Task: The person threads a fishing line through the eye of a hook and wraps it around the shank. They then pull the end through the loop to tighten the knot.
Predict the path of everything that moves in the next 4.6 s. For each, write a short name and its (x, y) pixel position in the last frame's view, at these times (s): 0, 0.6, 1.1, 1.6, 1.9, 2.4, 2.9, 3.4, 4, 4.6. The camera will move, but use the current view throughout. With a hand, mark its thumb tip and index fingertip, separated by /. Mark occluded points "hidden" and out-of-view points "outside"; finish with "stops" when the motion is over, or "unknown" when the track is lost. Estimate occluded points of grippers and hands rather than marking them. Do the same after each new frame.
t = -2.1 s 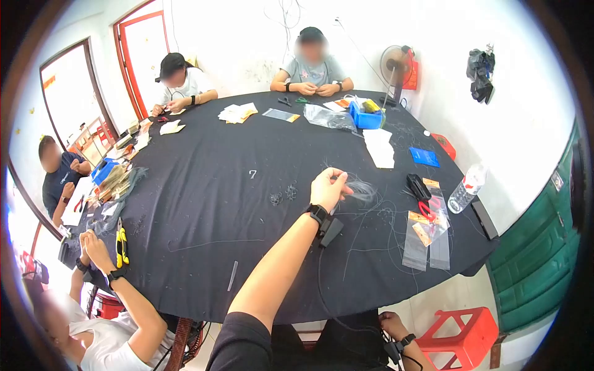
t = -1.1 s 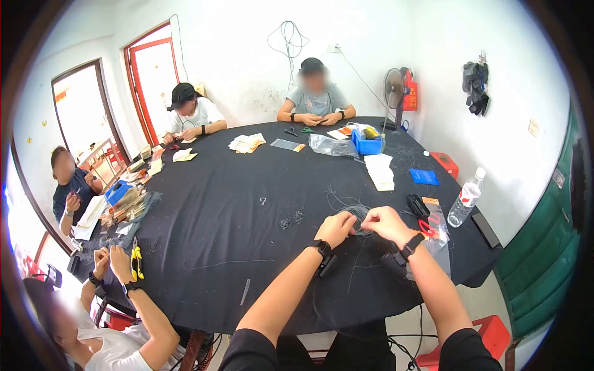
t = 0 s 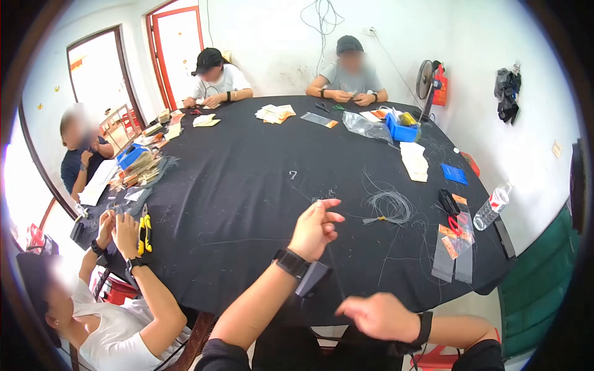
strand of fishing line: (334, 264) (309, 254) (328, 237) (322, 252) (319, 251) (321, 248) (332, 250) stops
small fishing hook: hidden hidden hidden hidden (336, 186) (324, 203) (335, 212) (332, 214) (334, 217) (338, 223)
left hand: (321, 200)/(337, 202) (313, 204)/(326, 224) (301, 196)/(313, 194) (297, 199)/(310, 200) (299, 197)/(311, 203) (320, 202)/(329, 195) (330, 212)/(342, 208) (332, 216)/(339, 231) (332, 218)/(336, 235) (337, 224)/(346, 233)
right hand: (348, 314)/(342, 313) (351, 192)/(349, 189) (336, 189)/(339, 184) (336, 188)/(336, 184) (336, 185)/(340, 184) (328, 203)/(325, 208) (335, 215)/(338, 213) (337, 219)/(335, 212) (338, 223)/(338, 216) (344, 219)/(338, 218)

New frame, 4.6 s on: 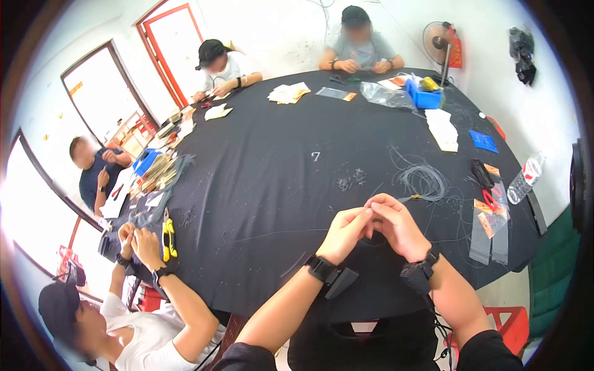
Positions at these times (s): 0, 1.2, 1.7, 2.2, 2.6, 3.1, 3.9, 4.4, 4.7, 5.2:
left hand: (369, 211)/(379, 220) (363, 202)/(370, 199) (360, 200)/(365, 200) (368, 211)/(371, 212) (370, 213)/(372, 215) (369, 211)/(371, 213) (372, 216)/(377, 222) (374, 214)/(377, 221) (369, 211)/(373, 217) (367, 208)/(373, 210)
right hand: (376, 205)/(370, 203) (376, 207)/(371, 203) (373, 208)/(369, 206) (374, 209)/(370, 207) (373, 212)/(368, 208) (378, 208)/(371, 206) (377, 213)/(376, 215) (377, 208)/(379, 211) (383, 197)/(379, 199) (377, 206)/(378, 208)

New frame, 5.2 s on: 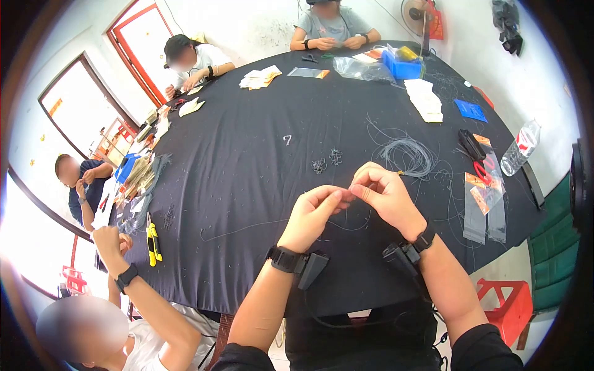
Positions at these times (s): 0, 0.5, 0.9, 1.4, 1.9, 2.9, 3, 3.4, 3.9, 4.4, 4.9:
strand of fishing line: (351, 228) (350, 229) (349, 229) (348, 229) (349, 229) (348, 229) (348, 229) (335, 225) (322, 221) (328, 198) (338, 186)
small fishing hook: (346, 192) (346, 192) (346, 195) (345, 195) (346, 193) (346, 196) (344, 192) (330, 182) (321, 179) (302, 174) (298, 174)
left hand: (341, 193)/(349, 194) (342, 194)/(347, 195) (343, 195)/(347, 199) (342, 196)/(344, 199) (341, 192)/(346, 196) (346, 198)/(348, 200) (340, 192)/(344, 194) (325, 183)/(330, 183) (315, 179)/(322, 180) (298, 175)/(302, 174) (295, 175)/(298, 173)
right hand: (351, 189)/(353, 191) (349, 191)/(353, 191) (349, 194)/(351, 194) (349, 193)/(352, 192) (350, 192)/(353, 191) (351, 192)/(354, 191) (351, 188)/(355, 187) (340, 206)/(344, 205) (335, 225)/(327, 221) (354, 234)/(351, 223) (409, 201)/(404, 194)

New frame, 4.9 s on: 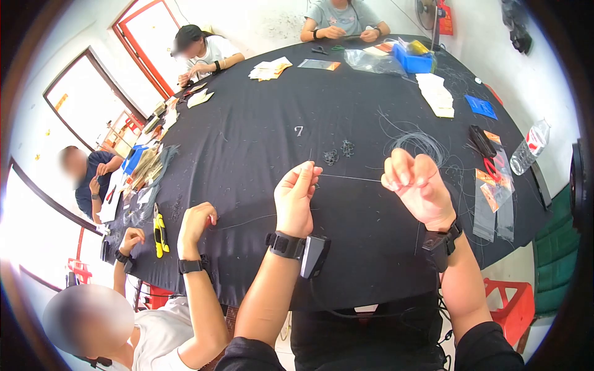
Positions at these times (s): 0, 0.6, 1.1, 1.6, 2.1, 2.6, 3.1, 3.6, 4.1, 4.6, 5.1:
strand of fishing line: (353, 178) (381, 162) (390, 215) (392, 230) (391, 232) (390, 223) (382, 220) stops
small fishing hook: (311, 165) (316, 166) (381, 214) (387, 229) (388, 231) (384, 218) (374, 205) stops
left hand: (308, 165)/(311, 164) (313, 165)/(318, 164) (372, 218)/(372, 209) (376, 233)/(380, 224) (377, 231)/(381, 225) (375, 221)/(376, 217) (367, 208)/(367, 207) stops
right hand: (426, 195)/(420, 188) (477, 127)/(468, 129) (398, 212)/(406, 215) (397, 235)/(397, 236) (397, 239)/(395, 240) (393, 233)/(398, 232) (387, 214)/(389, 210) (390, 211)/(390, 208) (386, 205)/(387, 204) (386, 205)/(388, 206) (389, 210)/(388, 193)

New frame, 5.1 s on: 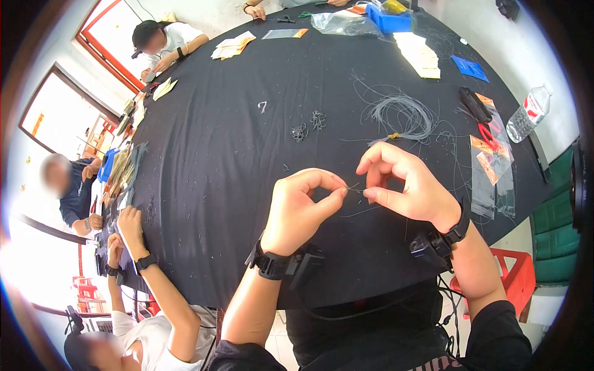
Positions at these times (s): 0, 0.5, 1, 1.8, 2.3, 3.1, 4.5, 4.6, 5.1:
strand of fishing line: (360, 208) (362, 208) (366, 206) (364, 225) (360, 218) (374, 228) stops
small fishing hook: (350, 189) (353, 194) (358, 199) (346, 179) (343, 180) (366, 199) (363, 200) (368, 204) (362, 197)
left hand: (340, 192)/(340, 190) (345, 198)/(343, 196) (348, 202)/(348, 198) (338, 185)/(337, 182) (334, 183)/(334, 178) (352, 202)/(355, 198) (351, 202)/(354, 196) (354, 207)/(357, 201) (350, 203)/(351, 200)
right hand: (369, 195)/(365, 173) (369, 192)/(358, 164) (369, 184)/(363, 152) (357, 185)/(353, 171) (356, 202)/(353, 199) (368, 173)/(367, 175) (369, 184)/(366, 179) (370, 180)/(368, 175) (368, 175)/(368, 170)

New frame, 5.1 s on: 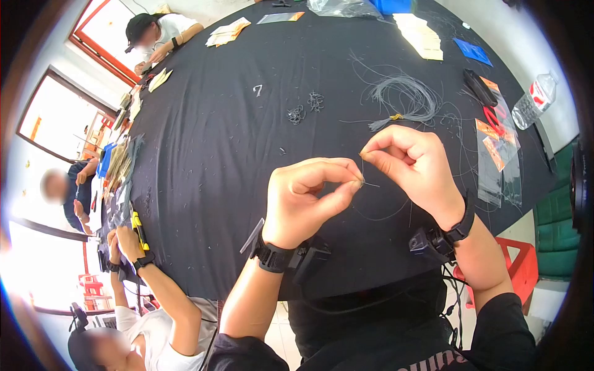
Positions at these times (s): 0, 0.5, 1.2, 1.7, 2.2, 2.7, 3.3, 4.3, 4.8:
strand of fishing line: (375, 218) (371, 218) (373, 214) (375, 214) (371, 212) (367, 212) (358, 207) (377, 210) (361, 204)
small fishing hook: (363, 182) (352, 168) (364, 180) (369, 185) (357, 168) (352, 160) (342, 153) (368, 172) (349, 157)
left hand: (350, 187)/(351, 184) (337, 173)/(338, 170) (351, 186)/(353, 177) (356, 188)/(358, 183) (343, 173)/(346, 169) (340, 167)/(343, 162) (332, 160)/(332, 152) (354, 177)/(355, 172) (337, 163)/(339, 157)
right hand: (369, 157)/(369, 152) (359, 170)/(359, 166) (368, 168)/(366, 164) (371, 158)/(370, 153) (366, 159)/(368, 154) (366, 157)/(367, 155) (354, 180)/(353, 176) (373, 154)/(374, 149) (356, 178)/(358, 174)

